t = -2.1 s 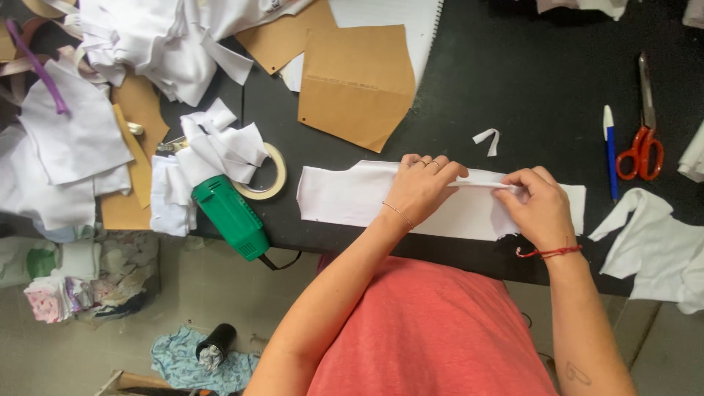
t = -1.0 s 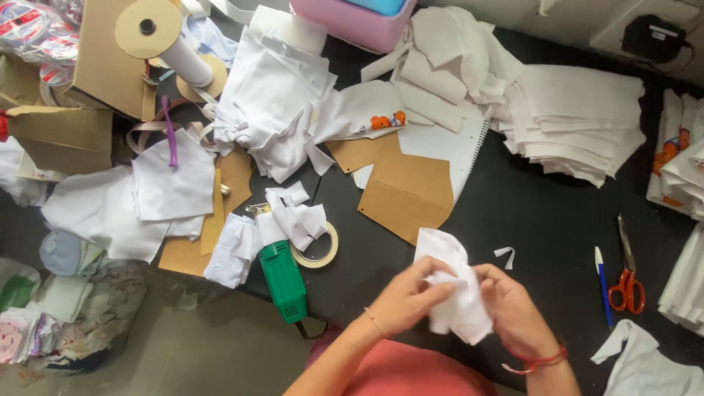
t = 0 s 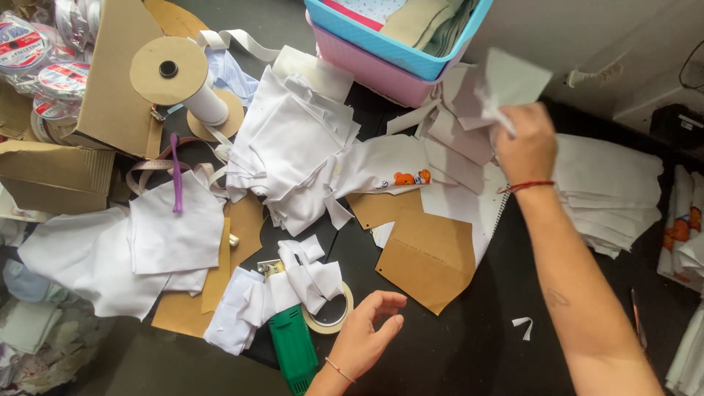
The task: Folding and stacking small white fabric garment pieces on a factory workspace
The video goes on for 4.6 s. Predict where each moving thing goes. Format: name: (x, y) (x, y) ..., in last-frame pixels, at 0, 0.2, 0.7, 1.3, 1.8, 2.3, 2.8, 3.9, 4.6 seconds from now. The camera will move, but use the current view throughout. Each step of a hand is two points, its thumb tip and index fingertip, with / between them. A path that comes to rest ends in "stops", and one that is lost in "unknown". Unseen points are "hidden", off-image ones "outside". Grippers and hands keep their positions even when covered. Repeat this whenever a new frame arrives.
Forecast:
white fabric garment piece: (506, 90) (487, 96) (482, 101) (482, 101) (482, 101) (482, 101) (482, 101) hidden hidden
small white fabric piece: hidden hidden hidden (457, 345) (568, 162) (469, 185) stops
white romper-shaped fabric piece: hidden hidden (520, 138) (423, 254) (414, 280) (433, 285) outside (479, 380) (469, 375)
left hand: (399, 319)/(406, 305) (398, 322)/(405, 308) (419, 315)/(427, 301) (415, 274)/(443, 265) (406, 315)/(402, 297) (435, 336)/(442, 323) (457, 385)/(461, 368) outside (376, 367)/(363, 363)
right hand: (507, 125)/(504, 108) (467, 142)/(477, 114) (478, 133)/(479, 116) (477, 343)/(479, 345) (615, 183)/(623, 182) (465, 342)/(453, 268) outside outside (543, 395)/outside

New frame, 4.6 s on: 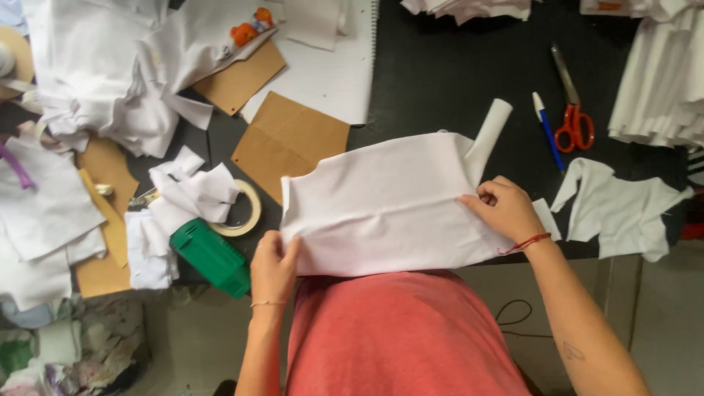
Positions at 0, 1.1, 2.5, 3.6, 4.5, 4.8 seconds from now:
white romper-shaped fabric piece: (391, 209) (378, 210) (405, 215) (407, 221) (418, 219) (410, 217)
left hand: (297, 240)/(287, 242) (273, 245)/(278, 232) (291, 220)/(280, 220) (347, 255)/(341, 257) (332, 254)/(328, 251) (331, 249)/(325, 252)
right hand: (468, 196)/(480, 197) (444, 219)/(444, 191) (509, 211)/(515, 202) (544, 202)/(548, 190) (574, 197)/(581, 192) (553, 201)/(563, 195)

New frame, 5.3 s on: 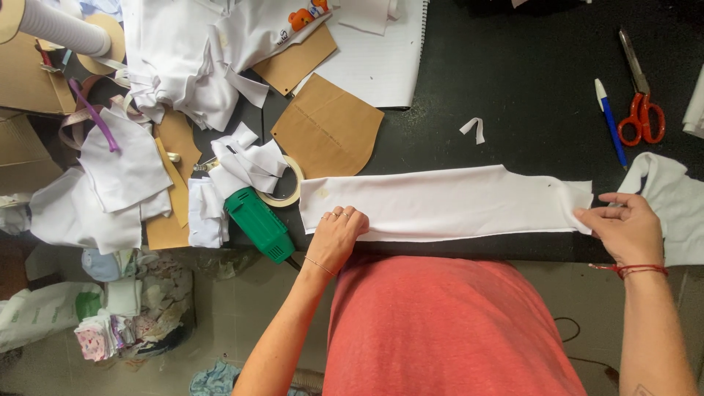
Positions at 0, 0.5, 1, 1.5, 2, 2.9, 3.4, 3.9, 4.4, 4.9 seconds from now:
left hand: (357, 222)/(359, 227) (361, 220)/(364, 217) (354, 225)/(368, 225) (372, 225)/(377, 229) (433, 216)/(441, 193) (318, 221)/(307, 222) (311, 215)/(305, 219) (308, 214)/(304, 219) (309, 225)/(302, 230) (385, 223)/(377, 193)
right hand: (577, 212)/(599, 202) (625, 187)/(633, 184) (608, 211)/(609, 198) (595, 216)/(601, 196) (487, 202)/(483, 182) (395, 239)/(400, 235) (393, 236)/(400, 235) (393, 235)/(402, 238) (393, 239)/(393, 238) (393, 222)/(388, 204)

